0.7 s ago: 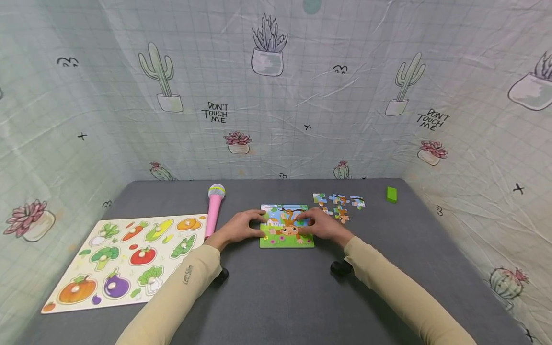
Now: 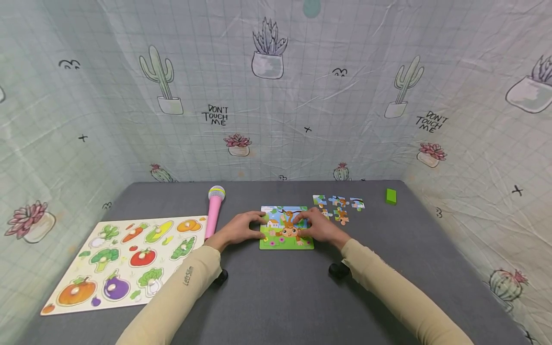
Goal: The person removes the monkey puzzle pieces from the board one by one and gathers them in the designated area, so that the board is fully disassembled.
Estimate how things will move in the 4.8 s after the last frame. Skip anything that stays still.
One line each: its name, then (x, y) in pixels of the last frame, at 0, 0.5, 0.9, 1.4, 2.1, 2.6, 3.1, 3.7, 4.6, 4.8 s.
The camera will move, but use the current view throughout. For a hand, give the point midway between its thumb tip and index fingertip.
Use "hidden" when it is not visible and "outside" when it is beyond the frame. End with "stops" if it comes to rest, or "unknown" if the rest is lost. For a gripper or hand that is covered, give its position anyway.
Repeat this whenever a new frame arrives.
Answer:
blue and green jigsaw piece: (301, 224) (301, 224) (301, 223) (306, 222) (323, 219) (359, 211) (361, 216) stops
right hand: (294, 231) (294, 230) (296, 227) (302, 224) (318, 221) (352, 211) (359, 215) (360, 217) (331, 213) (304, 221)

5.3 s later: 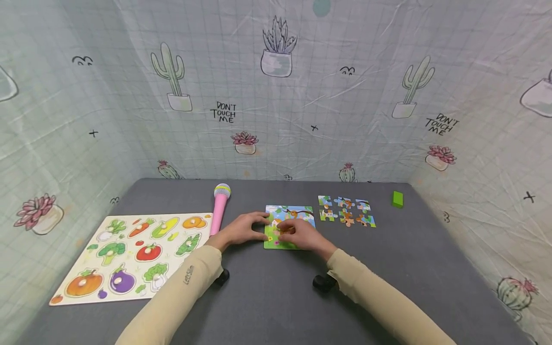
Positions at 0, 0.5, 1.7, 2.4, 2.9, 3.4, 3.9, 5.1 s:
green jigsaw corner piece with flowers: (274, 238) (274, 237) (274, 237) (282, 233) (316, 229) (327, 232) (327, 232) hidden
right hand: (276, 233) (273, 239) (271, 239) (283, 231) (316, 227) (328, 231) (328, 232) (305, 228)

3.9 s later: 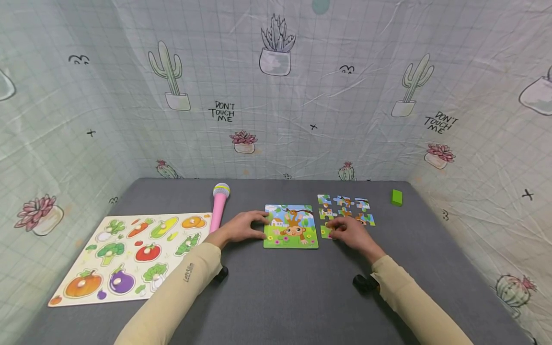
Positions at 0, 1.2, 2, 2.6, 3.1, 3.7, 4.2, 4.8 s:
green and orange jigsaw edge piece: (291, 238) (291, 238) (291, 238) (289, 238) (290, 236) (291, 235) (299, 234) (331, 228)
right hand: (327, 231) (304, 227) (289, 238) (289, 239) (287, 237) (285, 236) (296, 230) (327, 227)

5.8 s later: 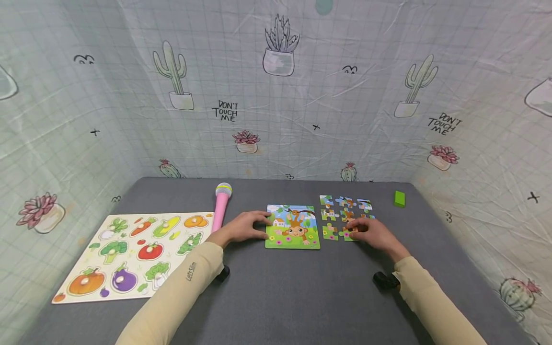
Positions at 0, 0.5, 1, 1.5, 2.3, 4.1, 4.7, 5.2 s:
green jigsaw corner piece: (310, 239) (310, 239) (310, 239) (310, 239) (309, 237) (309, 238) (314, 234) (350, 230)
right hand: (346, 232) (346, 233) (334, 228) (307, 238) (305, 239) (304, 241) (310, 235) (348, 229)

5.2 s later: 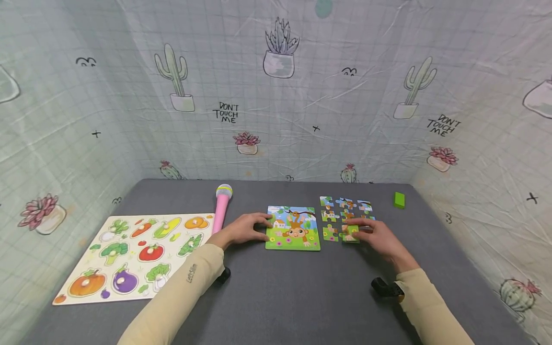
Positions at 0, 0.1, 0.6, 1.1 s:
green jigsaw corner piece: (350, 231) (364, 232) (373, 238) hidden
right hand: (348, 230) (362, 230) (373, 236) unknown

